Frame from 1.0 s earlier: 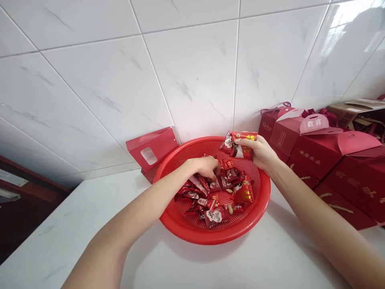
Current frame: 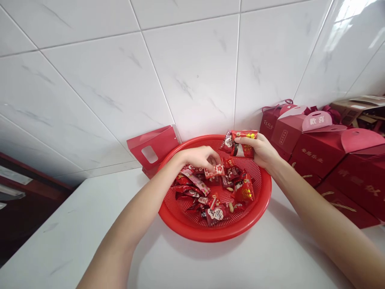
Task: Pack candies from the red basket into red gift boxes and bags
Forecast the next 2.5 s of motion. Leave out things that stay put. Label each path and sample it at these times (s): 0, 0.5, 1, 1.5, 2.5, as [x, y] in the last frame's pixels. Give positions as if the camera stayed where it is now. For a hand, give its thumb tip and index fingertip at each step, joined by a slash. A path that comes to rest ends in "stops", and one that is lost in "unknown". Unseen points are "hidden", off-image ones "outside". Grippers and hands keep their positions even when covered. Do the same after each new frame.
bunch of red and gold candy packets: [241, 144] [238, 147] [239, 147] [253, 144] hidden
red and white patterned candy: [215, 171] [217, 148] [225, 148] [229, 147] hidden
left hand: [213, 174]/[220, 169] [217, 154]/[220, 145] [225, 155]/[224, 141] [219, 147]/[215, 143] unknown
right hand: [231, 140]/[235, 136] [227, 146]/[230, 141] [226, 150]/[231, 143] [237, 147]/[242, 139] unknown

